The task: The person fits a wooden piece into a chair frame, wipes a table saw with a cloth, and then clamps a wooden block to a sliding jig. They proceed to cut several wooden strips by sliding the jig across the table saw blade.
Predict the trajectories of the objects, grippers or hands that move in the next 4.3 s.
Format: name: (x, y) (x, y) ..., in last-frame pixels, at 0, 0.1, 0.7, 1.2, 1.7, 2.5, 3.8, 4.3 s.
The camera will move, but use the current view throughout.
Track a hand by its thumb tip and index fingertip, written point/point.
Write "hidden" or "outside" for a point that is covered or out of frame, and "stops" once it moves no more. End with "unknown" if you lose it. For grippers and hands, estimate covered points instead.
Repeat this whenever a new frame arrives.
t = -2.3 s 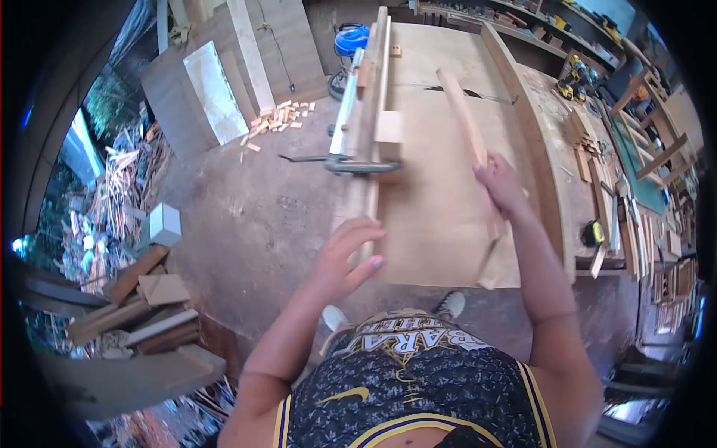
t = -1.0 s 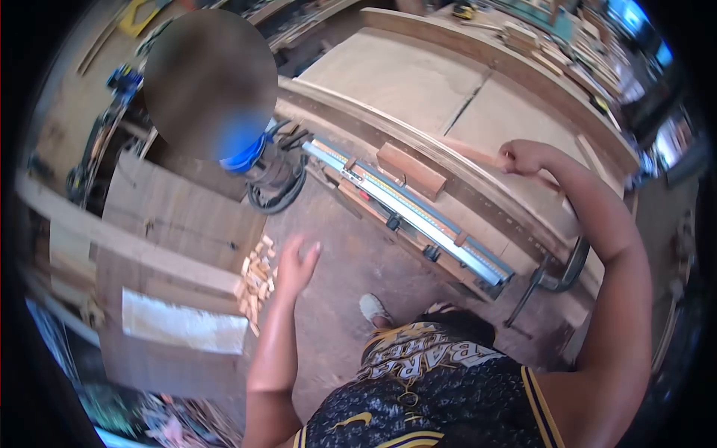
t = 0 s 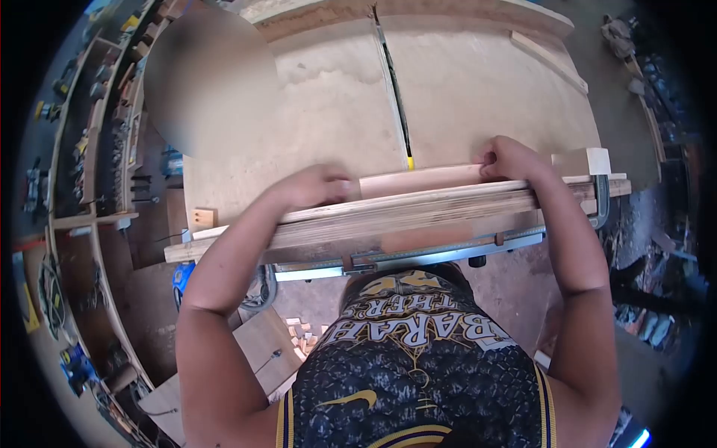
pinkish wooden strip: (423, 179) (419, 179) (448, 174) (464, 170) (457, 172) (471, 170) (391, 176) (434, 158)
left hand: (345, 187)/(344, 184) (364, 190)/(362, 186) (358, 193)/(361, 186) (370, 181)/(375, 180) (387, 186)/(385, 180) (378, 183)/(367, 175) (284, 207)/(239, 168) (333, 182)/(321, 160)
right hand: (487, 180)/(481, 166) (481, 178)/(475, 163) (468, 189)/(479, 177) (469, 189)/(485, 171) (482, 184)/(495, 170) (506, 205)/(504, 168) (447, 189)/(451, 153) (473, 171)/(472, 143)

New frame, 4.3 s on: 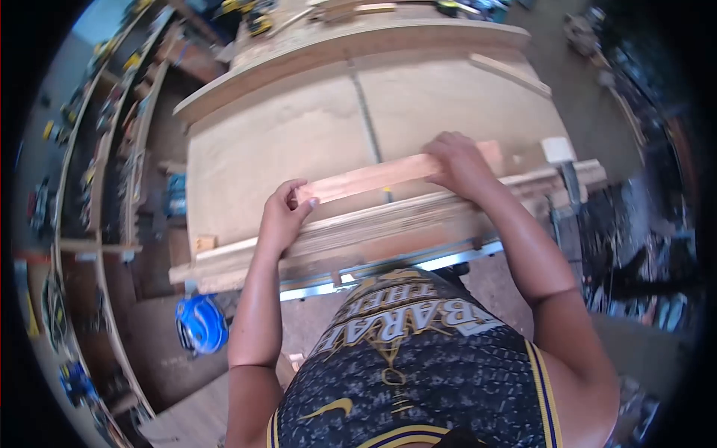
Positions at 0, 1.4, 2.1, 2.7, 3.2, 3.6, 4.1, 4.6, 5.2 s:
pinkish wooden strip: (398, 172) hidden hidden hidden hidden hidden hidden hidden (436, 174)
plywood crosscut sled jig: (370, 134) (370, 134) (370, 134) (370, 134) (370, 134) (370, 134) (370, 134) (377, 142) (391, 131)
left hand: (315, 202)/(305, 184) (360, 197)/(353, 195) (500, 182)/(486, 180) (415, 281)/(413, 281) (344, 279)/(343, 272) (337, 277)/(344, 265) (328, 289)/(346, 269) (501, 258)/(494, 256) (487, 162)/(474, 150)
right hand: (434, 179)/(429, 155) (499, 216)/(478, 184) (498, 209)/(478, 192) (498, 214)/(475, 194) (496, 214)/(472, 189) (498, 212)/(478, 190) (495, 211)/(477, 193) (497, 213)/(480, 191) (500, 200)/(481, 172)

